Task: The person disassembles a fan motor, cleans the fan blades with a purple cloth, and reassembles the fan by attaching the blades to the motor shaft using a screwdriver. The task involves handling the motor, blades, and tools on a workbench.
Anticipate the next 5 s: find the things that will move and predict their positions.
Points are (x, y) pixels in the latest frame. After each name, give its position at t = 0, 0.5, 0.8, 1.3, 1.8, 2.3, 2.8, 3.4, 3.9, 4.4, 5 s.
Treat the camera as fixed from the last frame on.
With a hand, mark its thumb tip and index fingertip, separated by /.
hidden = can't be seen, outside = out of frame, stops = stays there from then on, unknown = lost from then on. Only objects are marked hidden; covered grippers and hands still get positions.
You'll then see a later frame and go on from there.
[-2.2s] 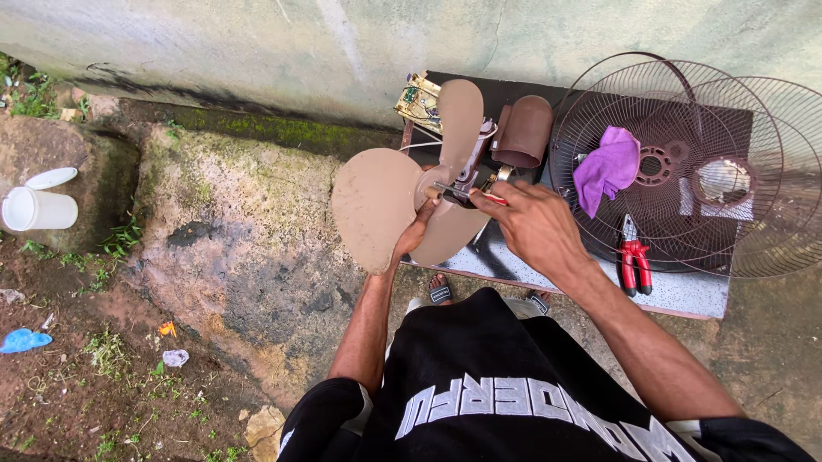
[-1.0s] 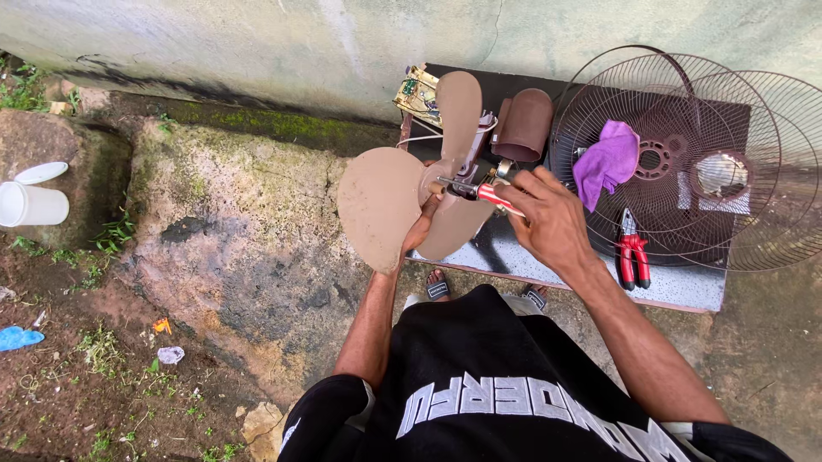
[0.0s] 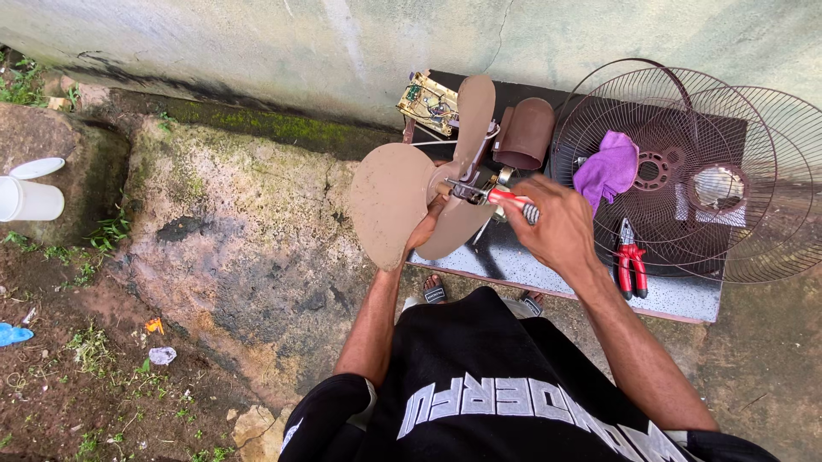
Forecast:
beige three-blade fan propeller: (442, 184) (439, 189) (439, 190) (437, 194) (428, 194) (385, 204) (381, 217) (388, 214) (398, 206) (404, 209) (417, 210)
screwdriver with stars-and-stripes handle: (496, 198) (495, 200) (496, 201) (497, 211) (492, 213) (488, 213) (460, 219) (466, 215) (457, 215) (456, 225) (460, 224)
left hand: (436, 183)/(425, 163) (440, 193)/(441, 180) (443, 199)/(447, 191) (451, 199)/(456, 203) (444, 195)/(454, 204) (397, 210)/(399, 214) (394, 217)/(407, 218) (399, 212)/(411, 217) (412, 207)/(420, 211) (419, 209)/(428, 211) (430, 216)/(437, 224)
right hand: (501, 202)/(509, 195) (495, 214)/(507, 182) (491, 220)/(513, 177) (500, 224)/(501, 206) (495, 229)/(495, 203) (490, 227)/(492, 208) (462, 226)/(462, 213) (468, 225)/(464, 208) (463, 219)/(460, 215) (458, 228)/(453, 219) (465, 241)/(443, 226)

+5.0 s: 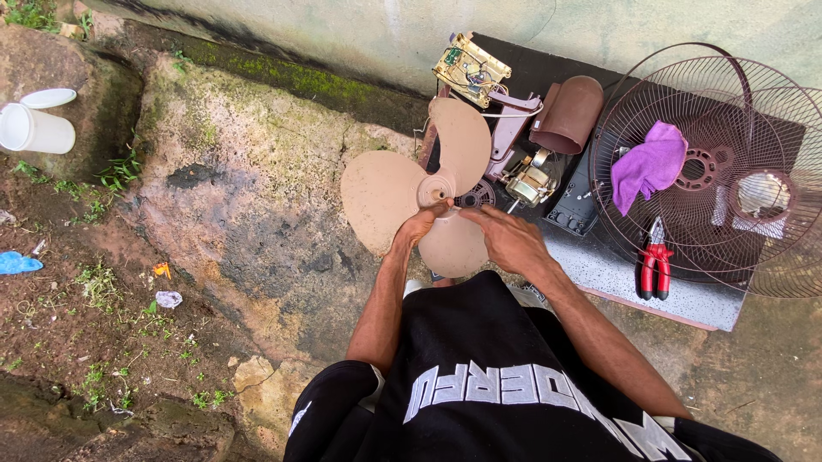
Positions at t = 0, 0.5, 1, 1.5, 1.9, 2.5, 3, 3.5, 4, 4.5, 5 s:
beige three-blade fan propeller: (435, 191) (436, 189) (442, 190) (407, 201) (401, 208) (409, 183) (432, 170) stops
screwdriver with stars-and-stripes handle: (485, 216) (483, 210) (469, 204) (486, 190) (474, 176) (517, 210) (485, 214) (483, 217) stops
left hand: (449, 199)/(455, 208) (452, 195)/(458, 203) (451, 198)/(459, 203) (417, 209)/(424, 211) (411, 215)/(415, 218) (389, 180)/(415, 173) (417, 167)/(444, 168) (422, 171)/(440, 166) (420, 169)/(436, 164) stops
right hand: (489, 235)/(467, 215) (465, 214)/(466, 203) (459, 207)/(463, 206) (479, 196)/(479, 194) (468, 182)/(471, 181) (495, 198)/(502, 169) (485, 225)/(483, 205) (484, 230)/(480, 208) stops

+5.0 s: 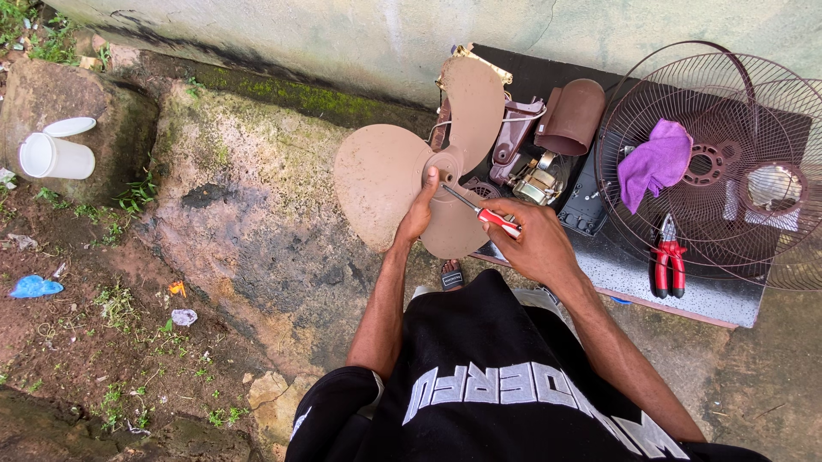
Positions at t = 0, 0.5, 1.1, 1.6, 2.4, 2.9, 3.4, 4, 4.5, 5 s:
beige three-blade fan propeller: (441, 172) (446, 172) (441, 168) (442, 173) (438, 178) (443, 176) (445, 180) (444, 185) (450, 189) (452, 187)
screwdriver with stars-and-stripes handle: (485, 214) (493, 219) (481, 212) (480, 209) (469, 202) (474, 197) (481, 202) (475, 203) (476, 203) (487, 205)
left hand: (431, 172)/(439, 168) (445, 172)/(446, 173) (438, 165)/(441, 167) (434, 166)/(438, 169) (422, 167)/(440, 167) (422, 166)/(443, 166) (425, 171)/(448, 173) stops
right hand: (485, 225)/(482, 207) (502, 212)/(482, 213) (482, 222)/(479, 202) (482, 218)/(482, 208) (471, 216)/(475, 193) (474, 211)/(484, 193) (482, 208)/(503, 206) (481, 212)/(480, 195) (479, 219)/(475, 205) (484, 221)/(488, 186)

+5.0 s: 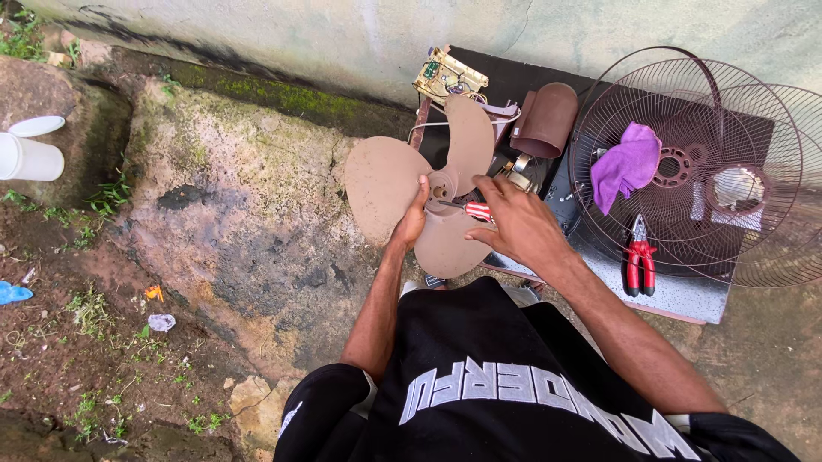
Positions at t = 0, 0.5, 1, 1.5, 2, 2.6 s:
beige three-blade fan propeller: (439, 190) (435, 187) (438, 183) (434, 184) (435, 198) (407, 206)
screwdriver with stars-and-stripes handle: (474, 209) (478, 210) (484, 212) (482, 204) (451, 208) (460, 197)
left hand: (419, 178)/(441, 177) (418, 175)/(439, 175) (433, 182)/(445, 189) (423, 179)/(442, 180) (428, 199)/(442, 203) (405, 209)/(409, 208)
right hand: (472, 225)/(475, 190) (485, 223)/(482, 197) (503, 220)/(483, 198) (464, 211)/(472, 208) (442, 213)/(449, 207) (446, 201)/(449, 201)

